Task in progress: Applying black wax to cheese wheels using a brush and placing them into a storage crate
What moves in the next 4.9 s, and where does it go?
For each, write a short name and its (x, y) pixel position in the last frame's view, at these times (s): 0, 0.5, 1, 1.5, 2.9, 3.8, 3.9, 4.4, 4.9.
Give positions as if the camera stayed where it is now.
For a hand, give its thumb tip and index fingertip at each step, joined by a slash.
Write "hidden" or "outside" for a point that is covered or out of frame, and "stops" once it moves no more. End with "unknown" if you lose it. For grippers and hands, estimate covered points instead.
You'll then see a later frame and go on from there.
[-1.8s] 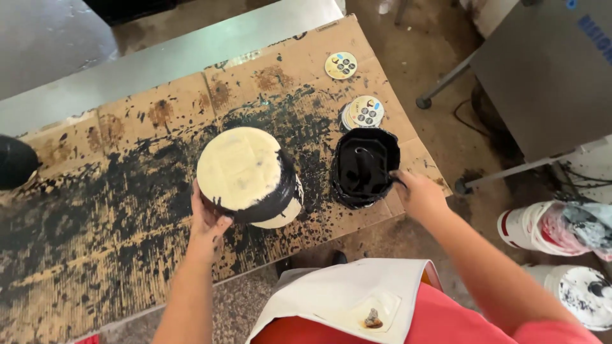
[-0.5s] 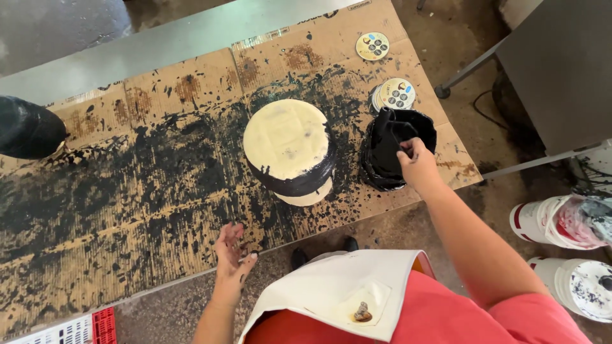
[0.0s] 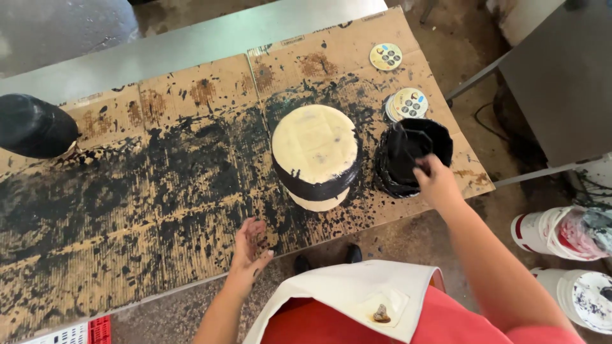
small black paint roller: (406, 145) (414, 135) (359, 119) (334, 140) (338, 86) (336, 106) (297, 120) (310, 139) (307, 140)
left hand: (272, 250)/(254, 218) (268, 250)/(259, 220) (255, 251)/(251, 223) (247, 246)/(251, 221) (237, 244)/(239, 224) (263, 235)/(255, 218) (268, 237)/(259, 214) (265, 243)/(257, 219) (267, 236)/(262, 213)
right hand: (417, 170)/(417, 165) (446, 171)/(437, 160) (399, 139)/(390, 131) (368, 161)/(358, 150) (385, 125)/(382, 100) (367, 89)/(374, 82) (326, 106)/(335, 103) (344, 128)/(346, 126) (336, 138)/(333, 133)

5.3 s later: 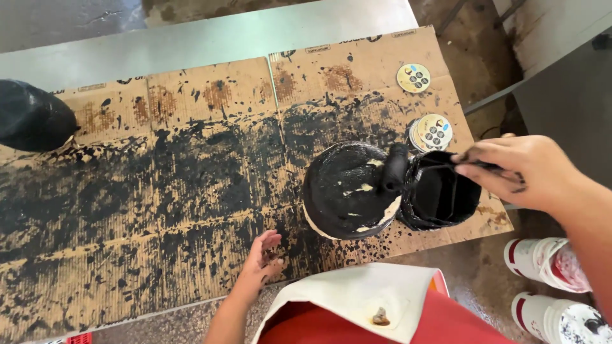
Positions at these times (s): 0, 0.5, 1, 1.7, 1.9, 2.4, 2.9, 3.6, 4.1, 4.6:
small black paint roller: (411, 167) (418, 204) (398, 193) (354, 201) (394, 193) (413, 199) (361, 241) (352, 249) (372, 253) (393, 226)
left hand: (284, 259)/(276, 232) (287, 252)/(281, 217) (283, 263)/(281, 226) (266, 269)/(264, 234) (256, 273)/(255, 238) (248, 280)/(251, 245) (260, 279)/(262, 243) (247, 284)/(250, 249) (247, 282)/(251, 247) (271, 270)/(268, 235)
right hand: (461, 173)/(464, 164) (462, 226)/(473, 227) (446, 199)/(449, 192) (375, 212)/(381, 205) (446, 201)/(448, 192) (430, 248)/(449, 266) (396, 266)/(407, 278) (389, 270)/(401, 281) (405, 271)/(421, 279) (424, 249)/(422, 239)

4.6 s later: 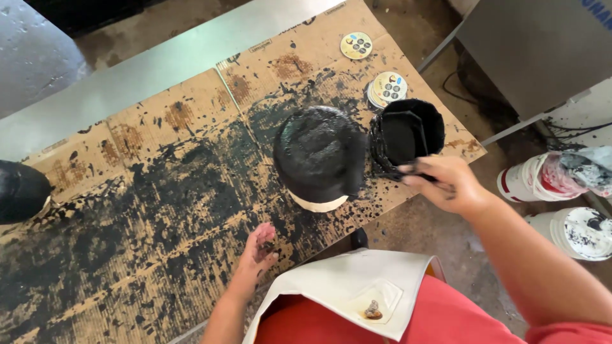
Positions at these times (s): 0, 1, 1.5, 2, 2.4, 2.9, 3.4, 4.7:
black-waxed cheese wheel: (318, 154) (325, 152) (320, 158) (324, 154) (327, 153) (305, 166) (302, 175) (329, 153)
small black paint roller: (369, 167) (303, 107) (387, 119) (379, 114) (414, 113) (427, 164) stops
round printed cheese label: (389, 88) (389, 88) (389, 88) (389, 88) (389, 88) (389, 88) (389, 88) (336, 143)
left hand: (278, 253)/(267, 224) (281, 194)/(276, 181) (277, 211)/(277, 192) (287, 204)/(278, 186) (291, 208)/(280, 190) (295, 230)/(290, 220) (296, 241)/(282, 236) (294, 251)/(279, 236)
right hand: (405, 181)/(400, 172) (333, 95)/(329, 104) (416, 136)/(420, 139) (395, 114)/(384, 105) (447, 116)/(438, 110) (445, 181)/(442, 179) (435, 104)/(441, 104) (336, 125)/(324, 106)

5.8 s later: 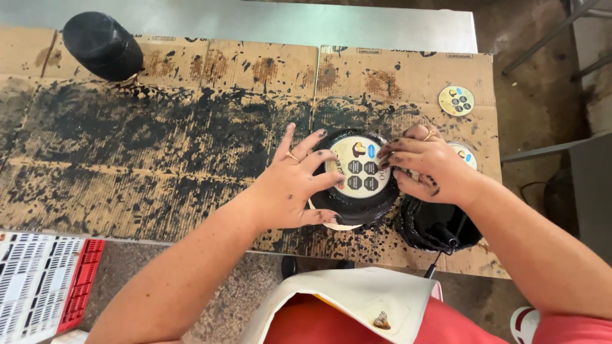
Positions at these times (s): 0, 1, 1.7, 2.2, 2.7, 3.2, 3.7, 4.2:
black-waxed cheese wheel: (354, 178) (354, 178) (275, 165) outside outside outside outside outside
round printed cheese label: (358, 167) (368, 166) (290, 158) outside outside outside outside outside
left hand: (341, 222)/(333, 180) (298, 204)/(300, 140) (239, 215)/(243, 151) outside outside outside outside outside
right hand: (388, 175)/(384, 168) (419, 181)/(410, 185) unknown

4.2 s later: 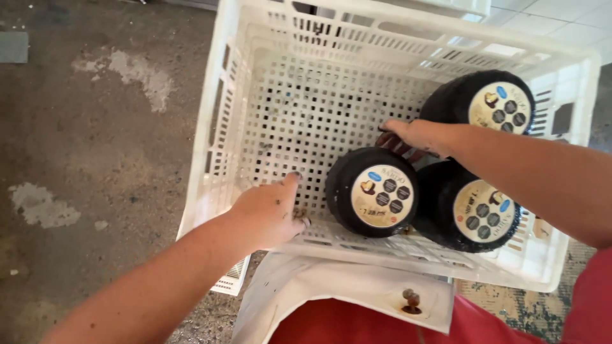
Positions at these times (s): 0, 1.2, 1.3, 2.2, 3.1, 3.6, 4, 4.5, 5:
left hand: (300, 226)/(292, 182) (304, 296)/(311, 258) (348, 341)/(360, 306) outside outside outside outside outside outside
right hand: (376, 128)/(381, 146) (606, 324)/(604, 313) outside outside outside outside outside outside outside

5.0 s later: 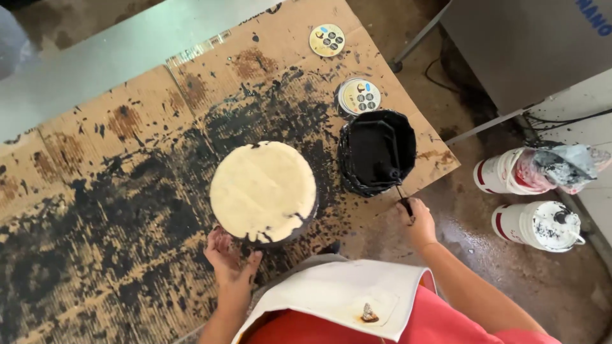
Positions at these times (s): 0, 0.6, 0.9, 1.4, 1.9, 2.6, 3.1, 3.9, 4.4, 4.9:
small black paint roller: (397, 183) (385, 164) (389, 166) (378, 161) (370, 149) (332, 174) (255, 186) (287, 183) (328, 184) (315, 142)
left hand: (255, 251)/(218, 233) (273, 285)/(233, 276) (275, 297)/(237, 291) (276, 294)/(238, 285) (255, 301)/(220, 288) (236, 306)/(211, 287) (211, 319)/(193, 296) (204, 316)/(189, 290) (213, 298)/(198, 274) (233, 282)/(219, 261)
right hand: (399, 206)/(404, 208) (401, 169)/(399, 166) (401, 176)/(399, 174) (391, 173)/(392, 172) (387, 165)/(387, 163) (384, 213)/(374, 207) (304, 220)/(305, 216) (332, 211)/(331, 208) (372, 196)/(372, 197) (367, 146)/(362, 141)

